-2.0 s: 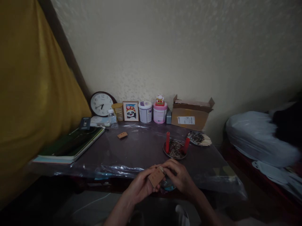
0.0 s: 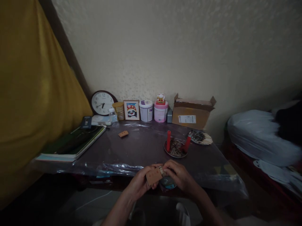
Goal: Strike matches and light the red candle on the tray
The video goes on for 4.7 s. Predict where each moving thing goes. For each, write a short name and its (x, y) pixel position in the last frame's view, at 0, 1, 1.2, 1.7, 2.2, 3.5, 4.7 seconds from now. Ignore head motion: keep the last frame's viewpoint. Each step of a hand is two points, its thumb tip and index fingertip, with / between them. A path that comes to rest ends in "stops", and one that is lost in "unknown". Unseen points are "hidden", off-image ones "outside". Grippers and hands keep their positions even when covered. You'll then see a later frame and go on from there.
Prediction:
brown matchbox: (154, 176) (155, 180) (156, 181) (155, 180) (154, 178) (153, 172) (149, 164)
left hand: (154, 167)/(161, 166) (156, 171)/(164, 168) (156, 172)/(164, 169) (155, 172)/(163, 170) (154, 169)/(162, 167) (151, 164)/(159, 160) (147, 155)/(150, 155)
right hand: (165, 169)/(163, 172) (166, 175)/(166, 175) (167, 176)/(166, 176) (166, 176)/(166, 176) (165, 176)/(165, 177) (164, 169)/(166, 170) (163, 160)/(163, 159)

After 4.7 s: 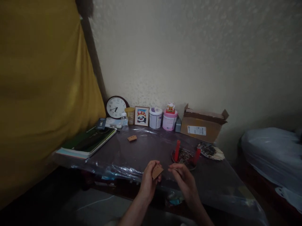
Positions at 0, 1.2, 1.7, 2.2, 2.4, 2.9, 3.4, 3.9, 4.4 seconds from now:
brown matchbox: (157, 171) (164, 171) (163, 171) (163, 167) (166, 166) (170, 165) (169, 167) (150, 163) (146, 165)
wooden matchstick: (171, 168) hidden hidden (176, 164) (175, 164) (186, 163) (186, 160) (192, 160) (193, 160)
left hand: (155, 162)/(158, 163) (164, 175)/(164, 164) (163, 177)/(163, 166) (162, 171)/(164, 164) (164, 168)/(164, 163) (170, 167)/(170, 165) (167, 169)/(169, 166) (152, 165)/(151, 160) (145, 167)/(144, 163)
right hand: (172, 170)/(172, 169) (170, 174)/(168, 167) (174, 173)/(172, 165) (180, 166)/(178, 163) (179, 168)/(176, 165) (191, 171)/(185, 166) (193, 164)/(189, 163) (200, 163)/(197, 162) (200, 163)/(197, 163)

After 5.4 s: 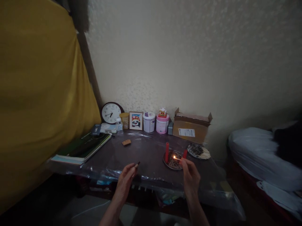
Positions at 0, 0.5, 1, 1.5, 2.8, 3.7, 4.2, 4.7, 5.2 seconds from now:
wooden matchstick: (178, 159) (177, 159) (175, 156) (173, 151) (174, 142) (172, 142) stops
right hand: (182, 161)/(182, 161) (180, 161)/(181, 160) (178, 159)/(178, 158) (178, 153)/(178, 154) (178, 143)/(179, 143) (176, 143)/(176, 145) stops

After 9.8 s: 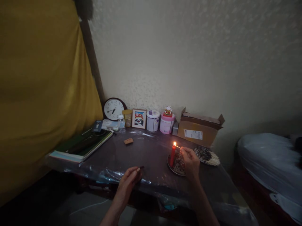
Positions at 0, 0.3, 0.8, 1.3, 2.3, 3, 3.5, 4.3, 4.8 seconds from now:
brown matchbox: (140, 169) (139, 169) (140, 168) (137, 169) (144, 171) (149, 171) (150, 172) (154, 185) (154, 186)
wooden matchstick: (178, 146) (178, 147) (184, 144) (177, 158) (226, 165) (216, 160) hidden hidden hidden
left hand: (135, 171)/(138, 169) (135, 171)/(138, 169) (135, 170)/(138, 169) (134, 172)/(137, 170) (140, 173)/(142, 170) (145, 172)/(147, 170) (147, 174)/(148, 171) (157, 191)/(156, 183) (154, 191)/(155, 182)
right hand: (182, 150)/(181, 149) (182, 149)/(182, 149) (189, 148)/(185, 151) (182, 161)/(183, 163) (231, 168)/(229, 169) (220, 159)/(218, 162) (219, 161)/(216, 160) (157, 189)/(156, 185) (157, 192)/(156, 184)

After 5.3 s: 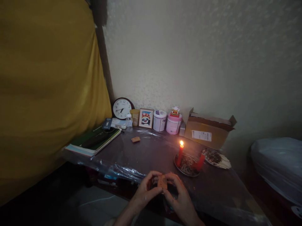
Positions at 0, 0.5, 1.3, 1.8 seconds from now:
left hand: (162, 190)/(163, 177) (157, 178)/(161, 177) (160, 180)/(164, 177) (159, 180)/(162, 179)

